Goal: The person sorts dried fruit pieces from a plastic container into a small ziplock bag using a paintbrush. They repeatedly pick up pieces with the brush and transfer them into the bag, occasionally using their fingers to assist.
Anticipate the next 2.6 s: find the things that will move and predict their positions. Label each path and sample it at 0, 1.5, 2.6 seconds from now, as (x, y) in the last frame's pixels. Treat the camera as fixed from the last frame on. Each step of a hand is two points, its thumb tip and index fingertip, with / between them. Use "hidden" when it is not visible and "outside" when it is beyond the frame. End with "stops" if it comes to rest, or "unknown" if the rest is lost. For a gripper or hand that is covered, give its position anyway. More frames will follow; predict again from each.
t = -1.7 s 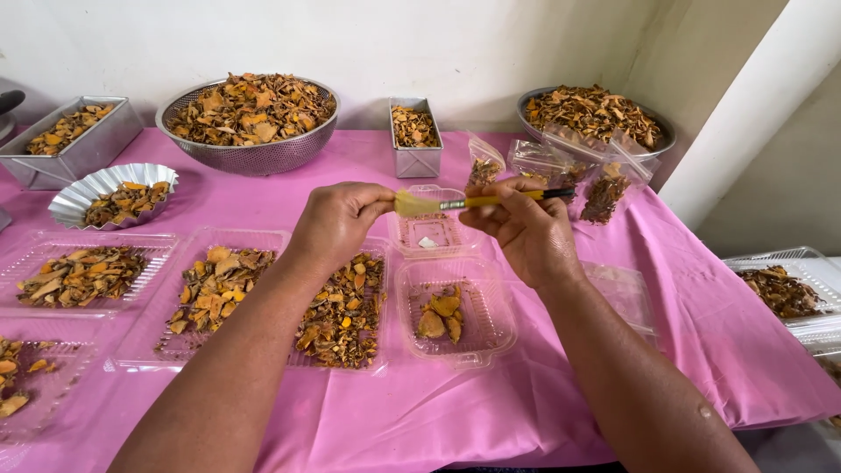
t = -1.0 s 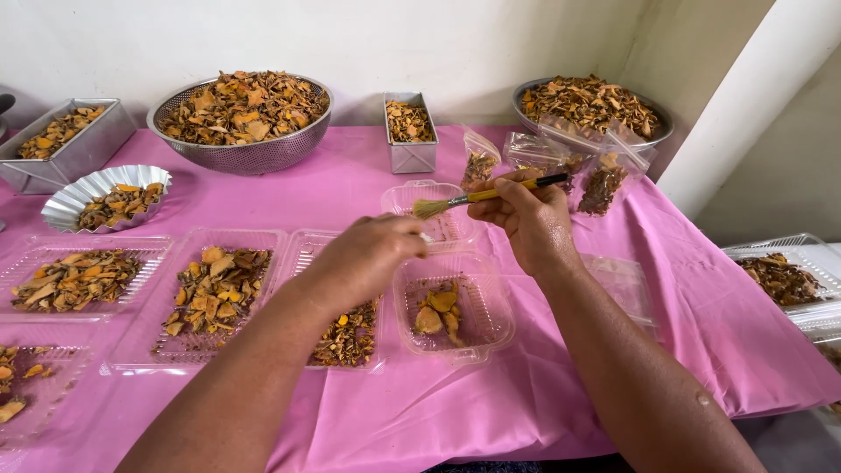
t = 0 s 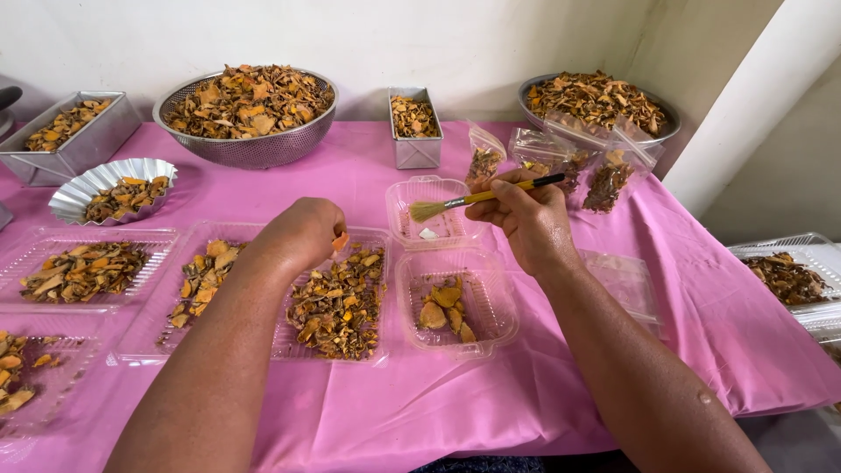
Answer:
dried orange fruit piece: (340, 242) (425, 285) (425, 285)
left hand: (333, 252)/(342, 244) (418, 267)/(435, 257) (350, 263)/(348, 259)
right hand: (494, 182)/(488, 185) (510, 175)/(504, 181) (493, 179)/(488, 182)

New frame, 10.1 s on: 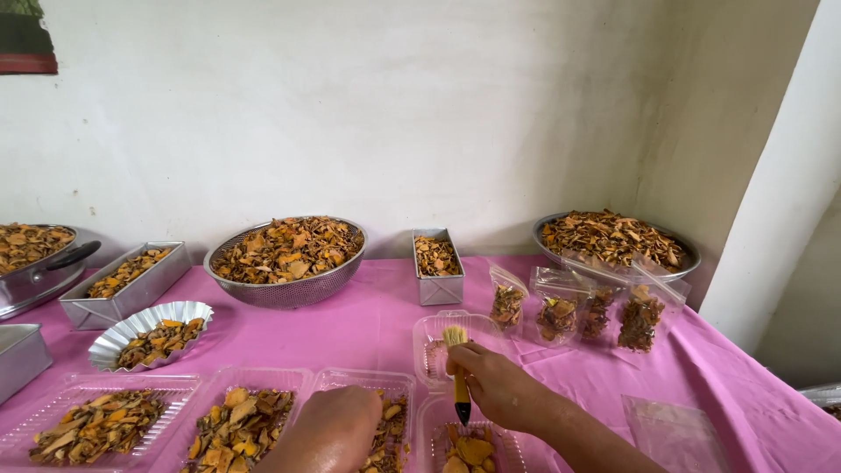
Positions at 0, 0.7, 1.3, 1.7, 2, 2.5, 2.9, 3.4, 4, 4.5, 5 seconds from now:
yellow-handled paintbrush: (460, 374) (500, 327) (512, 322) (509, 321) (504, 330) (496, 339) (497, 341) (492, 334) (481, 348) (542, 301) (515, 319)
dried orange fruit piece: hidden hidden hidden hidden hidden hidden hidden (392, 378) (392, 343) hidden hidden
left hand: (336, 439)/(346, 451) (417, 350)/(422, 340) (417, 350)/(416, 334) (416, 347)/(413, 327) (470, 422)/(483, 409) (377, 427)/(376, 418) (371, 424)/(375, 416) (392, 371)/(389, 368) (384, 344)/(391, 340) (465, 435)/(471, 437) (377, 448)/(379, 417)
right hand: (467, 373)/(454, 380) (483, 331)/(488, 315) (509, 316)/(492, 317) (505, 317)/(490, 321) (487, 338)/(476, 331) (480, 346)/(470, 343) (479, 346)/(471, 346) (493, 327)/(465, 318) (472, 345)/(452, 343) (541, 291)/(524, 289) (507, 312)/(491, 312)

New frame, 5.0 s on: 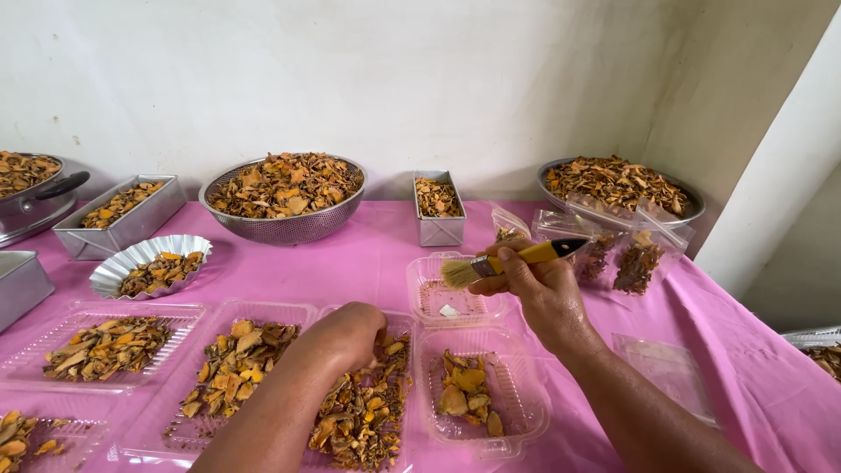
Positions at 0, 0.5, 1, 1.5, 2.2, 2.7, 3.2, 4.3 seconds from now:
yellow-handled paintbrush: (514, 259) (513, 260) (508, 264) (494, 275) (538, 245) (524, 254) stops
thin brown dried fruit piece: hidden hidden (377, 322) (401, 285) hidden hidden hidden hidden
left hand: (372, 377)/(374, 350) (374, 361)/(382, 353) (363, 333)/(363, 333) (397, 299)/(398, 296) (451, 358)/(457, 351) (400, 363)/(390, 350) (380, 356)/(388, 344) (375, 335)/(375, 322)
right hand: (506, 252)/(489, 252) (507, 251)/(489, 252) (502, 251)/(480, 254) (497, 266)/(470, 268) (537, 233)/(519, 229) (520, 243)/(501, 240) (520, 242)/(502, 241) (515, 244)/(495, 244)

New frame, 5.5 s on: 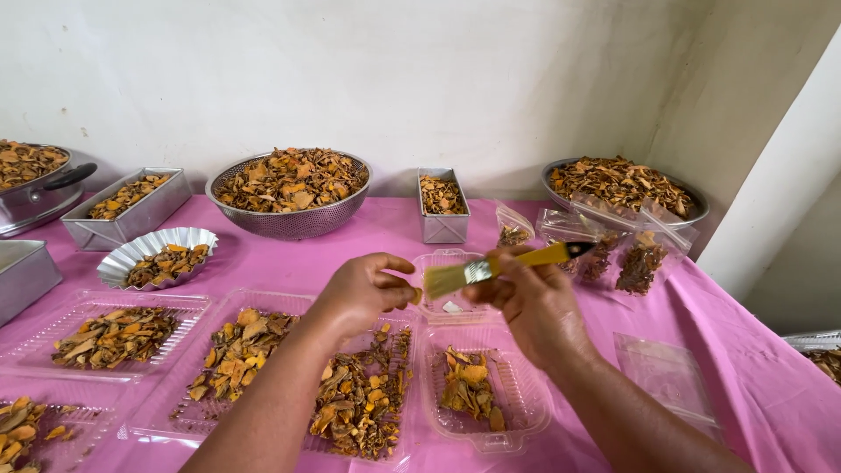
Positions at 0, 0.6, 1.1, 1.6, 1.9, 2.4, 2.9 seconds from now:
yellow-handled paintbrush: (507, 264) (527, 252) (522, 255) (518, 258) (497, 272) (488, 284) (511, 267)
dried orange fruit piece: hidden hidden hidden (359, 321) (378, 312) (413, 295) (412, 292)
left hand: (413, 299)/(411, 269) (382, 334)/(389, 332) (352, 361)/(364, 341) (359, 334)/(366, 318) (401, 315)/(403, 291) (415, 295)/(408, 273) (409, 292)/(405, 267)
right hand: (507, 261)/(497, 254) (519, 247)/(507, 240) (513, 251)/(500, 243) (509, 252)/(495, 246) (488, 270)/(474, 261) (474, 278)/(461, 271) (502, 263)/(490, 261)

